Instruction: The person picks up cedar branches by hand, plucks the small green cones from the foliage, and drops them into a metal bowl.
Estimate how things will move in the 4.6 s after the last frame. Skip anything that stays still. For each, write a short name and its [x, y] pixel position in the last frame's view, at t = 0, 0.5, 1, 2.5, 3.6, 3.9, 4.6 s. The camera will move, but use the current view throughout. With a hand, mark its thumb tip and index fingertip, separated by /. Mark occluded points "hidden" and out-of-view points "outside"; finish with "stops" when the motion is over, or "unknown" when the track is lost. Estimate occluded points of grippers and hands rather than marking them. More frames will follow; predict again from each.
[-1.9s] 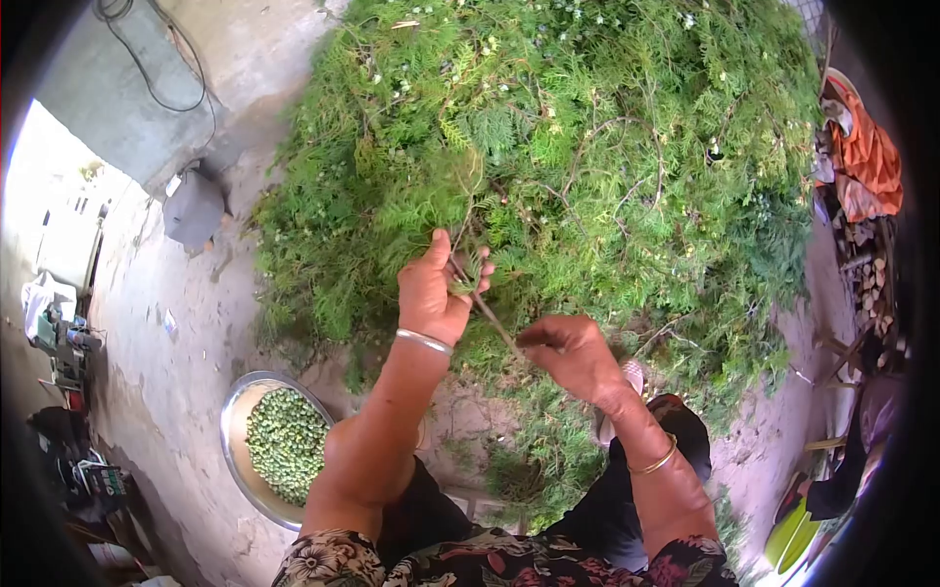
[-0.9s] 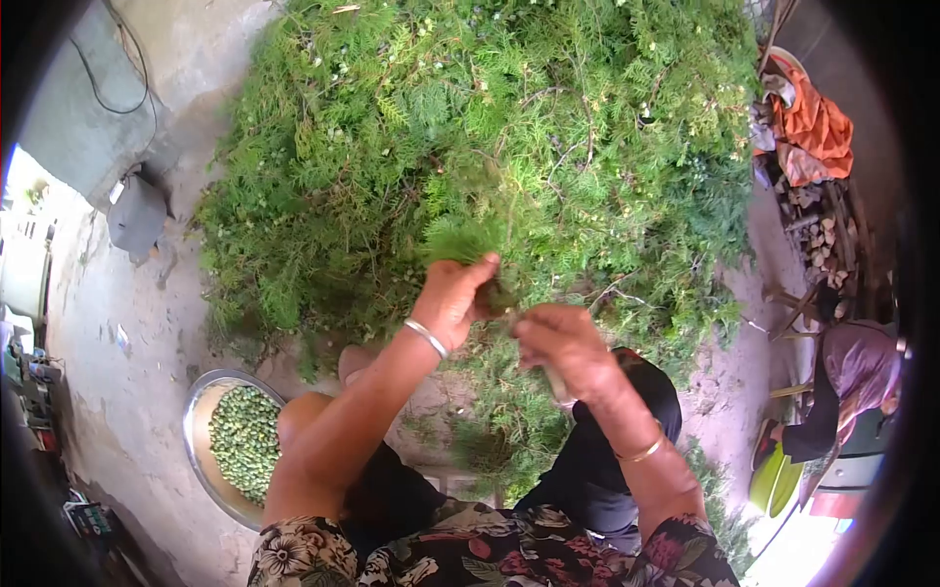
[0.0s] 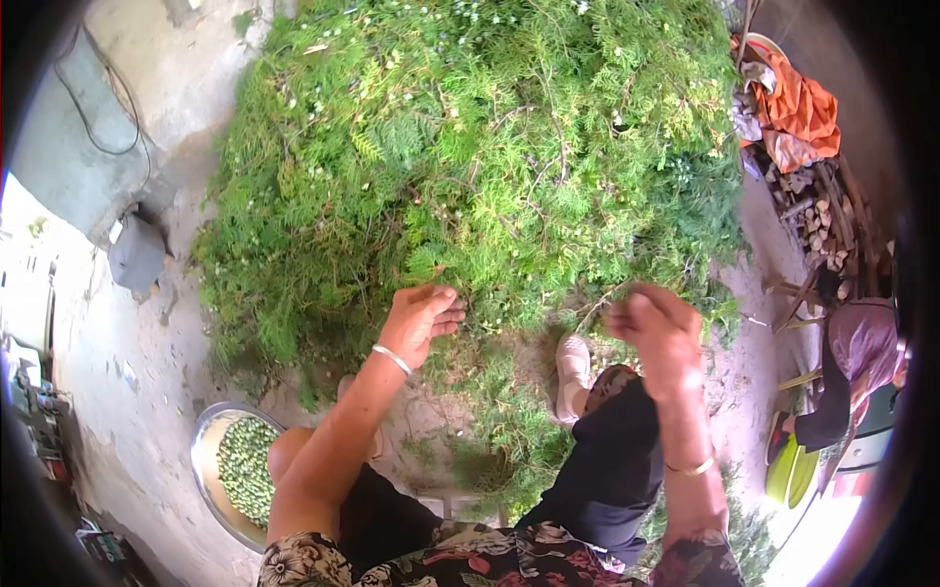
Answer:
forked cedar branch: hidden [516, 213] [510, 199] [470, 243] [469, 290] [459, 287] [474, 315]
left hand: [452, 289]/[452, 292] [485, 183]/[485, 190] [453, 269]/[447, 252] [446, 277]/[431, 256] [475, 287]/[456, 279] [452, 295]/[449, 283] [465, 320]/[477, 307]
right hand: [641, 297]/[627, 289] [549, 277]/[540, 280] [531, 275]/[529, 284] [464, 305]/[481, 312] [446, 363]/[459, 359] [446, 362]/[458, 356] [488, 303]/[493, 291]

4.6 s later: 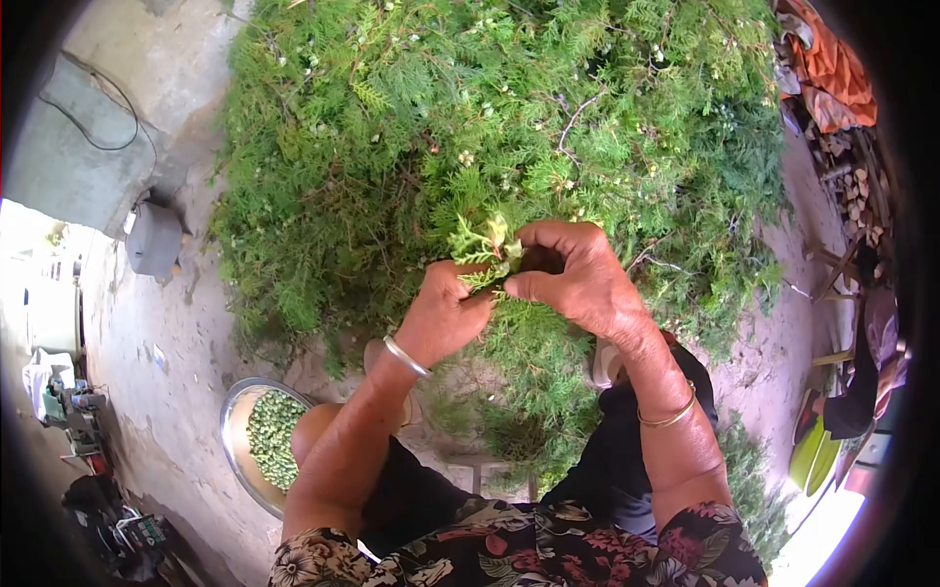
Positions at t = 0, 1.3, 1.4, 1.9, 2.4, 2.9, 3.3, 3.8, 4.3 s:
forked cedar branch: [499, 291] [506, 272] [499, 269] [487, 280] [488, 276] [505, 308] [504, 314] [504, 314] [529, 313]
handful of green cones: hidden [561, 209] [552, 220] [549, 234] [546, 246] hidden hidden hidden hidden
left hand: [489, 294]/[503, 278] [509, 282]/[507, 287] [503, 267]/[501, 278] [511, 276]/[501, 264] [506, 284]/[497, 297] [528, 319]/[522, 286] [518, 333]/[511, 310] [532, 318]/[508, 317] [530, 333]/[497, 347]
right hand: [515, 279]/[522, 262] [576, 200]/[553, 185] [567, 214]/[548, 196] [509, 248]/[506, 240] [560, 217]/[543, 222] [511, 296]/[522, 254] [523, 289]/[522, 258] [518, 280]/[520, 261] [588, 194]/[588, 185]

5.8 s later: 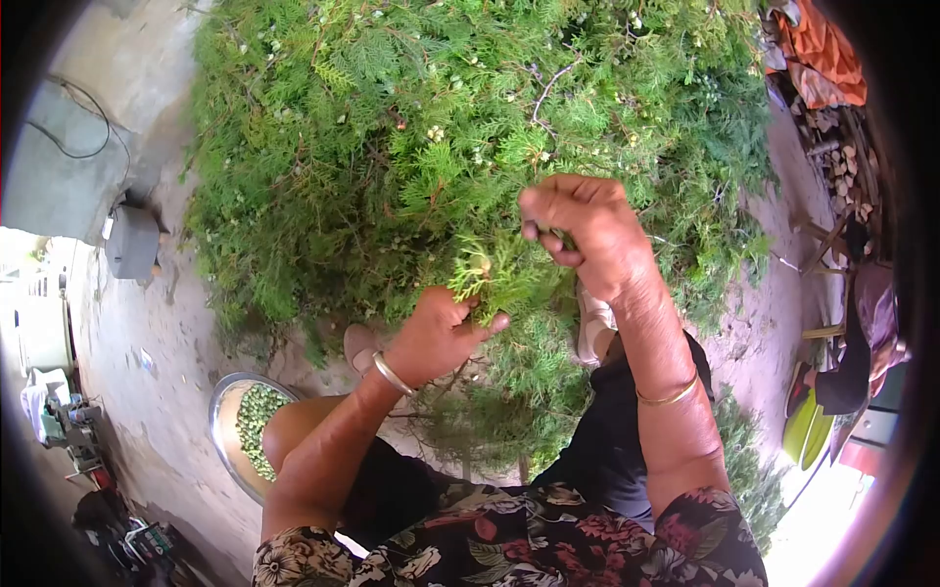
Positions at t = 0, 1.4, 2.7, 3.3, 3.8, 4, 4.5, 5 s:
forked cedar branch: [502, 301] [425, 274] [402, 241] [408, 226] [418, 234] [427, 236] [437, 225] [415, 231]
handful of green cones: [561, 239] hidden hidden hidden [516, 243] [524, 241] [546, 236] [516, 235]
left hand: [507, 319]/[473, 322] [444, 314]/[425, 290] [493, 291]/[488, 251] [462, 248]/[460, 250] [478, 267]/[477, 254] [481, 276]/[478, 266] [459, 260]/[456, 248] [477, 250]/[456, 226]
right hand: [526, 199]/[528, 216] [569, 167]/[564, 178] [482, 231]/[479, 243] [501, 208]/[492, 218] [475, 259]/[494, 251] [479, 252]/[491, 257] [533, 195]/[520, 191] [485, 246]/[487, 243]

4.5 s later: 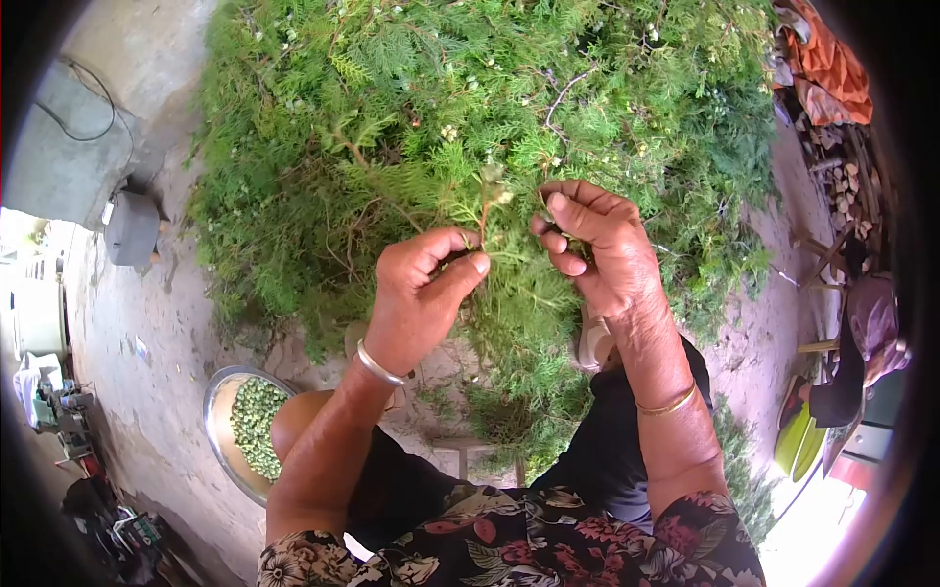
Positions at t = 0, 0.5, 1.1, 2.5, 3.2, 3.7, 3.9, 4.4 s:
forked cedar branch: [458, 225] [437, 229] [448, 222] [445, 223] [465, 255] [473, 265] [480, 265] [516, 305]
handful of green cones: [567, 241] [537, 238] [568, 246] [565, 243] [511, 246] [521, 257] [534, 280] hidden
left hand: [479, 260]/[476, 248] [499, 251]/[477, 226] [477, 270]/[471, 235] [454, 241]/[446, 221] [465, 226]/[467, 211] [478, 242]/[483, 229] [483, 244]/[492, 232] [524, 285]/[516, 274]
right hand: [557, 199]/[543, 194] [506, 247]/[507, 245] [547, 199]/[542, 204] [546, 204]/[532, 200] [501, 259]/[487, 231] [486, 269]/[480, 246] [503, 243]/[490, 249] [567, 194]/[557, 198]

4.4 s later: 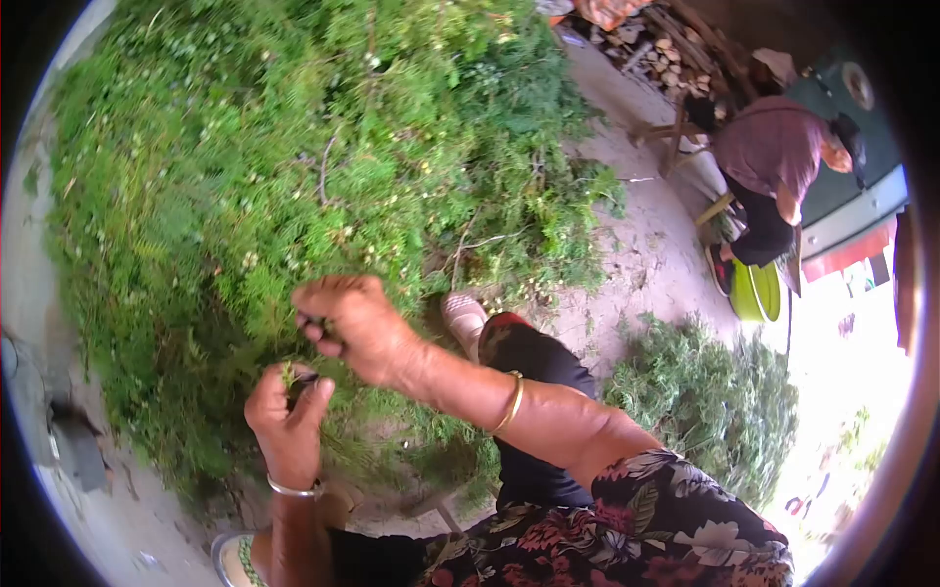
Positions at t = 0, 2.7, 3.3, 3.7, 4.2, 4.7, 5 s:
forked cedar branch: [323, 404] hidden [342, 431] [323, 464] [297, 509] [271, 556] [302, 542]
handful of green cones: hidden hidden [382, 329] outside hidden hidden hidden
left hand: [321, 385]/[309, 380] [344, 366]/[337, 353] [337, 474]/[342, 449] [321, 408]/[320, 408] [229, 484]/[238, 483] [225, 578]/[243, 581] [307, 573]/[311, 567]
right hand: [302, 298]/[299, 305] [383, 251]/[367, 255] [367, 300]/[348, 294] unknown

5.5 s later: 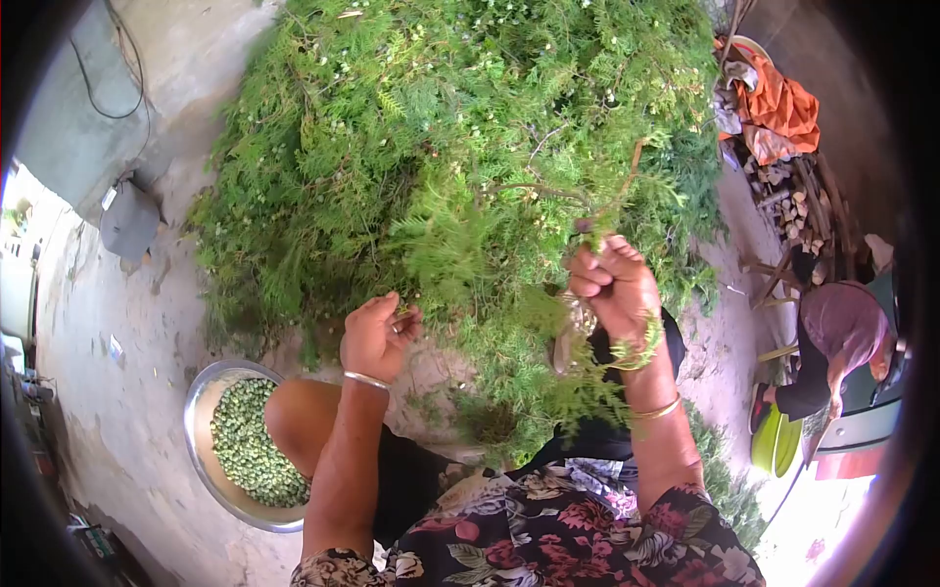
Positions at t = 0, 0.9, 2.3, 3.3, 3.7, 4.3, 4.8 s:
small cedar sprig: hidden hidden [496, 239] [525, 217] [515, 225] [607, 182] [621, 196]
left hand: [390, 293]/[392, 298] [453, 325]/[456, 329] [497, 250]/[491, 253] [517, 232]/[506, 208] [514, 246]/[506, 239] [243, 374]/[224, 369] [475, 295]/[471, 277]
right hand: [601, 239]/[601, 233] [775, 449]/[773, 451] [589, 220]/[581, 228] [536, 237]/[534, 240] [529, 244]/[527, 245] [618, 178]/[613, 184] [629, 192]/[623, 192]

